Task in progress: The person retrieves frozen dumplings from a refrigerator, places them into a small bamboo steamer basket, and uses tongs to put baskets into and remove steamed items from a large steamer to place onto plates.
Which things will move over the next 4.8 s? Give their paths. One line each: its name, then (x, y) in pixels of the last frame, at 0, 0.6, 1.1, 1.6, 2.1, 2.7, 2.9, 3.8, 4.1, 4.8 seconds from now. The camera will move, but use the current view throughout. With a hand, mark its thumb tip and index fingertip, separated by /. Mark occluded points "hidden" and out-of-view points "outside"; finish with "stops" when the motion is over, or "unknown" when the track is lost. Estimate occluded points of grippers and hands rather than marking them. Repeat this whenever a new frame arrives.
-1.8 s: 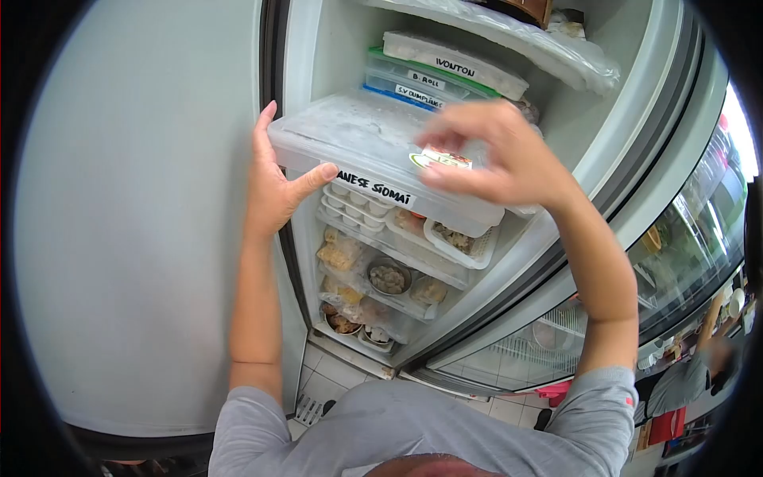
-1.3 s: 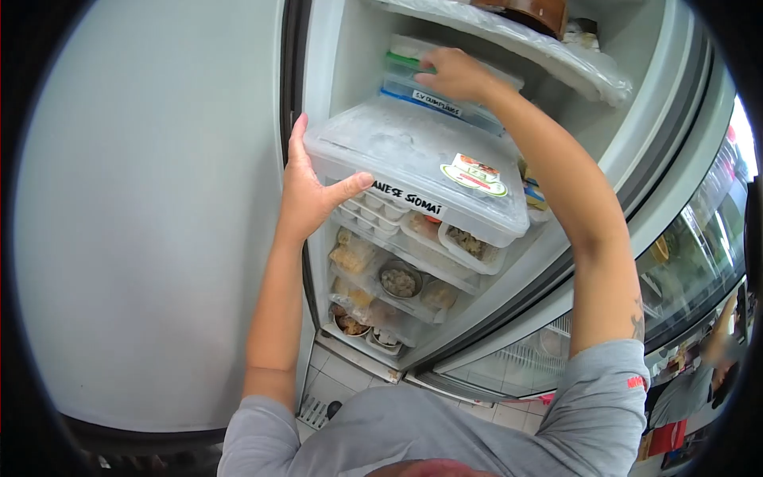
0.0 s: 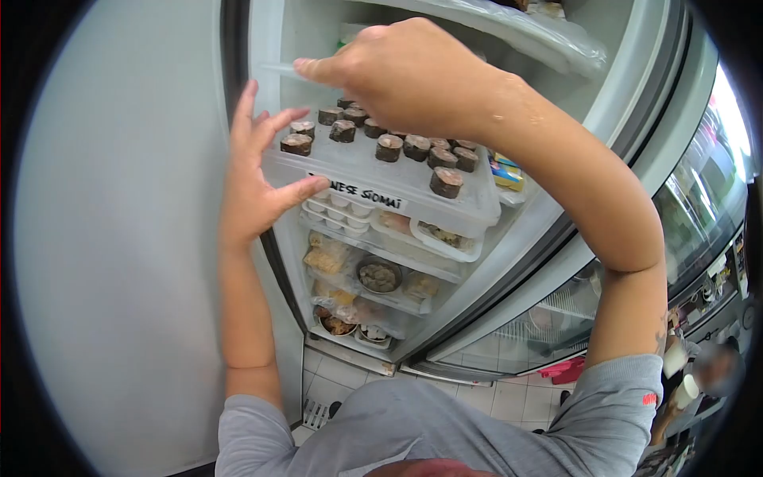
clear plastic container labeled Japanese Siomai: (381, 169) (372, 169) (373, 169) (366, 167) (361, 169) (361, 164) (359, 165) (365, 174) (366, 156) (377, 185)
translucent container lid with sticker: (370, 86) (385, 112) (390, 105) (386, 108) (383, 106) (383, 99) (382, 102) (388, 102) (376, 114) (390, 140)
handful of seaweed-wrapped dumplings: (417, 157) (417, 157) (417, 157) (386, 153) (394, 163) (397, 161) (394, 163) (340, 131) (311, 164) (431, 292)
left hand: (328, 185)/(302, 111) (324, 180)/(301, 80) (322, 180)/(297, 79) (321, 179)/(296, 83) (320, 180)/(294, 84) (321, 178)/(292, 83) (320, 178)/(289, 86) (313, 178)/(278, 105) (313, 152)/(250, 93) (251, 142)/(246, 140)
right hand: (360, 85)/(330, 72) (413, 199)/(411, 161) (409, 146)/(407, 143) (377, 169)/(389, 125) (387, 184)/(393, 122) (422, 175)/(412, 130) (403, 154)/(407, 130) (338, 141)/(345, 142) (308, 205)/(292, 162) (423, 310)/(412, 276)

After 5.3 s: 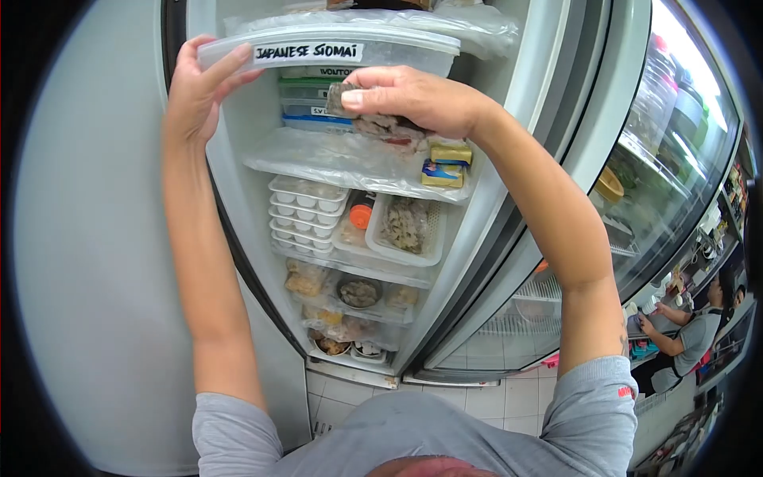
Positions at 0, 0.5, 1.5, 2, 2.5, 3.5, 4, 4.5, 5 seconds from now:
clear plastic container labeled Japanese Siomai: (324, 54) (358, 58) hidden hidden hidden hidden hidden hidden hidden
translucent container lid with sticker: (328, 33) (359, 46) hidden hidden hidden hidden hidden hidden hidden
handful of seaweed-wrapped dumplings: (355, 105) (428, 288) (587, 397) (633, 410) (660, 436) hidden hidden hidden hidden
left hand: (239, 47)/(220, 38) (311, 202)/(304, 186) (456, 392)/(450, 396) (533, 396)/(528, 397) (606, 368)/(603, 369) (712, 389)/(711, 388) (716, 381)/(715, 379) (725, 368)/(724, 368) unknown
right hand: (345, 109)/(345, 114) (427, 307)/(412, 286) (593, 384)/(584, 384) (641, 402)/(633, 402) (665, 432)/(661, 432) unknown

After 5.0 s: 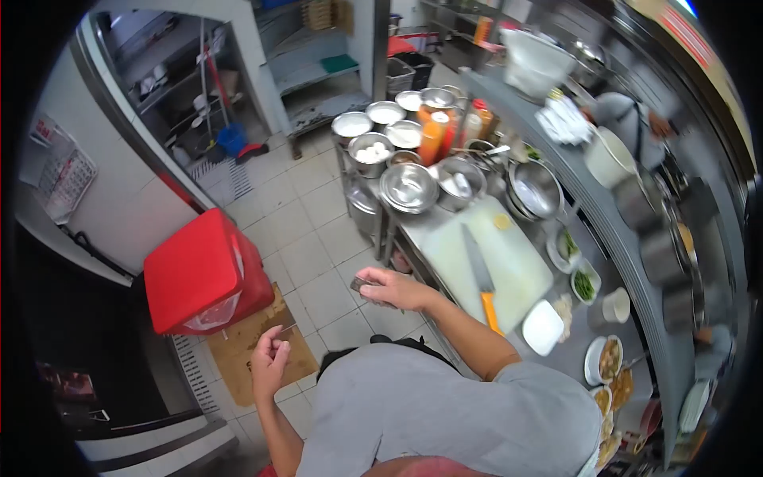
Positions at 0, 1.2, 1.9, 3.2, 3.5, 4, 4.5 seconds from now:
handful of seaweed-wrapped dumplings: (364, 286) (322, 51) (415, 41) (503, 25) (504, 19) (503, 12) (504, 11)
left hand: (285, 344)/(279, 329) (262, 84)/(264, 84) (396, 30)/(399, 31) outside outside outside outside
right hand: (361, 291)/(355, 283) (319, 49)/(322, 54) (414, 39)/(417, 42) (503, 23)/(504, 26) (502, 18)/(504, 20) (502, 10)/(504, 14) (502, 9)/(504, 13)

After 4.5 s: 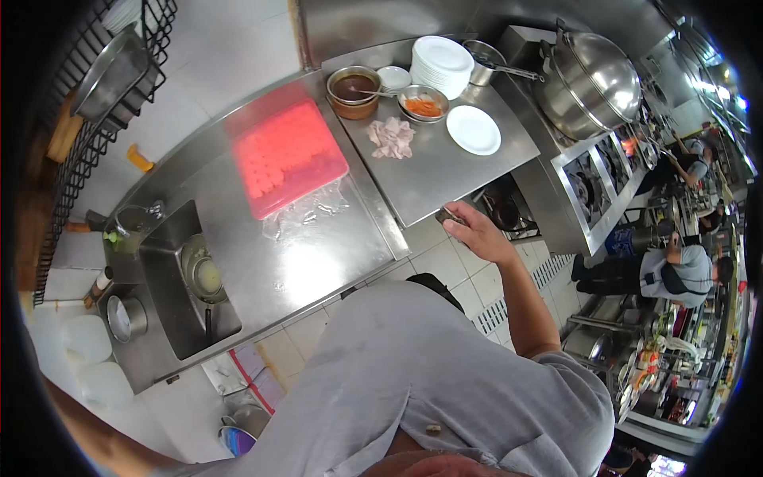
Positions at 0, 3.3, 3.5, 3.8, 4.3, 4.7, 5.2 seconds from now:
handful of seaweed-wrapped dumplings: (447, 217) hidden (532, 188) (532, 190) (483, 157) (430, 164) (436, 160)
round black perforated liner: hidden hidden hidden outside (444, 157) (450, 152) (450, 152)

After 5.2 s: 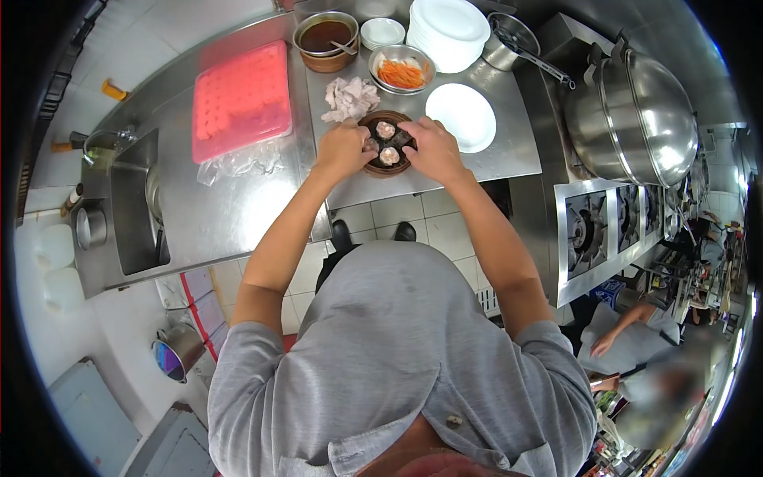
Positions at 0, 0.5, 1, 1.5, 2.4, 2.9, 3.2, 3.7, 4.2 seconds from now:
domed steel steamer lid: (659, 117) (659, 117) (659, 117) (659, 117) (659, 117) (660, 121) (676, 123) (716, 232) (646, 264)
left hand: (370, 154)/(365, 141) (377, 144)/(376, 127) (371, 144)/(368, 131) (340, 107)/(345, 97) (487, 152)/(490, 128) (575, 202)/(567, 178) (577, 203)/(572, 179) (594, 192)/(595, 174) (590, 198)/(592, 180)
right hand: (409, 149)/(406, 130) (409, 150)/(406, 144) (405, 150)/(406, 141) (367, 151)/(377, 130) (703, 148)/(705, 146) (691, 111)/(691, 108) (715, 125)/(715, 126) (746, 242)/(744, 247) (676, 267)/(675, 269)

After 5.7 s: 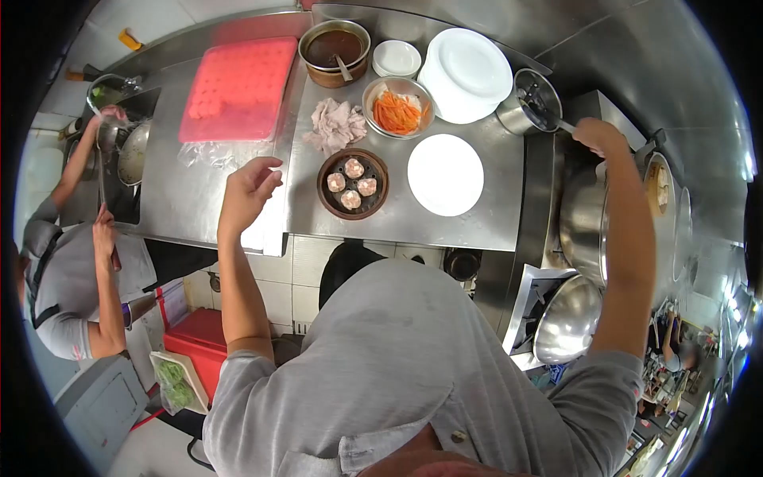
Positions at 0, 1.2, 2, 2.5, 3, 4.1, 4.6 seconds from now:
handful of seaweed-wrapped dumplings: (352, 184) (352, 184) (539, 132) (713, 274) (671, 264) hidden hidden
small dark bamboo steamer basket: (353, 184) (353, 184) (519, 136) (704, 270) (662, 262) hidden hidden
round black perforated liner: (353, 186) (353, 186) (548, 145) hidden hidden hidden hidden
long metal tongs: (560, 123) (443, 198) (677, 254) (717, 309) (683, 299) (687, 309) (672, 284)
dark bamboo basket of white dumplings: (630, 229) (630, 229) (630, 229) (630, 229) (630, 229) (659, 252) (608, 177)
left hand: (279, 173)/(280, 164) (260, 197)/(259, 185) (313, 162)/(313, 149) (420, 127)/(414, 117) (445, 66)/(432, 47) (435, 52)/(417, 59) (427, 51)/(412, 50)
right hand: (578, 137)/(583, 139) (448, 206)/(450, 197) (666, 256)/(682, 248) (720, 329)/(729, 333) (683, 308)/(692, 307) (693, 330)/(703, 329) (686, 311)/(704, 302)

